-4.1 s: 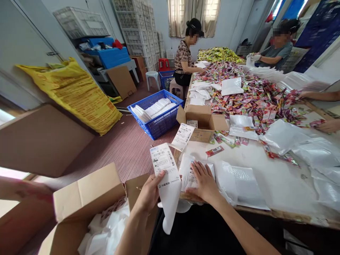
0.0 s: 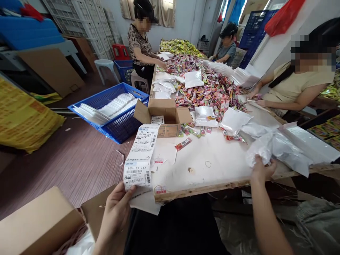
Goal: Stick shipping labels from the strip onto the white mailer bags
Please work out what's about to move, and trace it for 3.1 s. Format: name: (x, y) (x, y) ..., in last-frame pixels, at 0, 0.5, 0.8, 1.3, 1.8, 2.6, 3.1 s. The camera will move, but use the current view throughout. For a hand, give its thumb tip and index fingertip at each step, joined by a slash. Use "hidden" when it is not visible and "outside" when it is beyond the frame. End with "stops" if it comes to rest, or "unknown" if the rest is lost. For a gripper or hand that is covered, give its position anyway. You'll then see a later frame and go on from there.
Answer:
strip of shipping labels: (140, 161) (127, 176) (131, 178) (146, 170) (148, 176) (130, 179) (159, 168)
white mailer bag: (260, 150) (171, 176) stops
white mailer bag: (291, 154) (291, 154) (254, 161) (205, 170) (198, 183) stops
printed shipping label: (137, 172) (124, 181) (129, 181) (145, 174) (149, 179) (165, 174) hidden
printed shipping label: hidden hidden hidden hidden hidden (106, 182) (151, 189)
left hand: (136, 185)/(136, 175) (123, 191)/(120, 176) (127, 191)/(125, 180) (142, 187)/(139, 174) (143, 179)/(152, 180) (125, 180)/(133, 172) (159, 180)/(165, 185)
right hand: (255, 155)/(270, 155) (227, 146)/(228, 143) unknown

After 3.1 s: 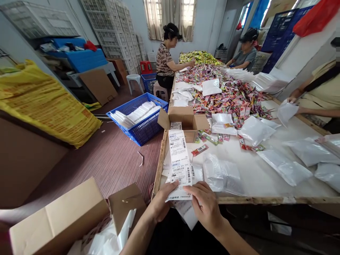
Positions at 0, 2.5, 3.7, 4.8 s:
strip of shipping labels: (180, 169) (157, 172) (155, 174) (166, 174)
white mailer bag: (284, 166) (242, 164) (191, 171) (191, 171)
white mailer bag: (223, 124) (223, 124) (223, 124) (221, 116)
printed shipping label: (180, 181) (222, 173) stops
printed shipping label: hidden (153, 176) (190, 175) (189, 167)
printed shipping label: hidden hidden (153, 171) (165, 174)
left hand: (179, 180)/(183, 185) (152, 174)/(155, 166) (154, 169)/(160, 170) (168, 173)/(170, 175)
right hand: (194, 194)/(182, 188) (234, 179)/(233, 180) (184, 165)/(188, 155) (235, 111)/(232, 112)

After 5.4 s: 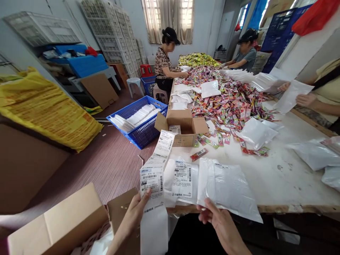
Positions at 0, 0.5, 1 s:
strip of shipping labels: (154, 186) (177, 187) (145, 177)
white mailer bag: (228, 188) (230, 196) (230, 196)
printed shipping label: (152, 185) (178, 197) (268, 207)
left hand: (152, 189)/(156, 191) (169, 202)/(182, 202) (147, 177)/(150, 170)
right hand: (207, 203)/(203, 218) (186, 213)/(180, 208) (244, 179)/(248, 179)

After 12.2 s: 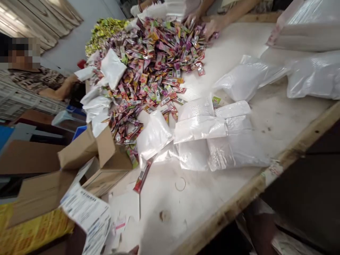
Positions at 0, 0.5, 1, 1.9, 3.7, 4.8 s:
white mailer bag: hidden (153, 252) (138, 253) stops
white mailer bag: (193, 152) (193, 152) (179, 161) (174, 227) (166, 240) (166, 240)

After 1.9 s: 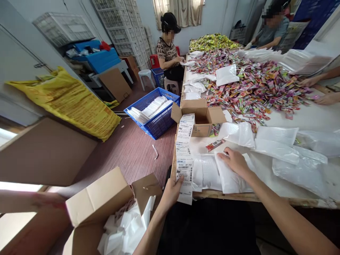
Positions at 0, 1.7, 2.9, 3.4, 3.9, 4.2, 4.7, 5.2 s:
strip of shipping labels: (184, 169) (159, 164) (173, 166) (182, 168) (174, 168) (170, 163) (192, 163) (164, 169)
white mailer bag: (237, 134) (237, 134) (237, 134) (238, 138) (252, 131) (239, 165) (223, 183) (223, 183)
printed shipping label: (184, 177) (227, 173) (198, 170) stops
printed shipping label: hidden (158, 171) (258, 180) (237, 174) (237, 174) hidden hidden hidden
printed shipping label: hidden hidden (172, 169) (181, 171) (174, 171) (170, 172) (194, 169) (252, 187)
left hand: (186, 176)/(188, 175) (157, 167)/(163, 160) (173, 168)/(177, 163) (181, 172)/(186, 170) (174, 171)/(177, 169) (169, 171)/(172, 168) (191, 189)/(196, 185) (163, 167)/(166, 162)
right hand: (219, 154)/(224, 155) (241, 161)/(236, 163) (253, 162)/(256, 163) (247, 139)/(254, 140) (274, 121)/(271, 120) (226, 148)/(217, 153) (206, 187)/(198, 182) (257, 165)/(254, 165)

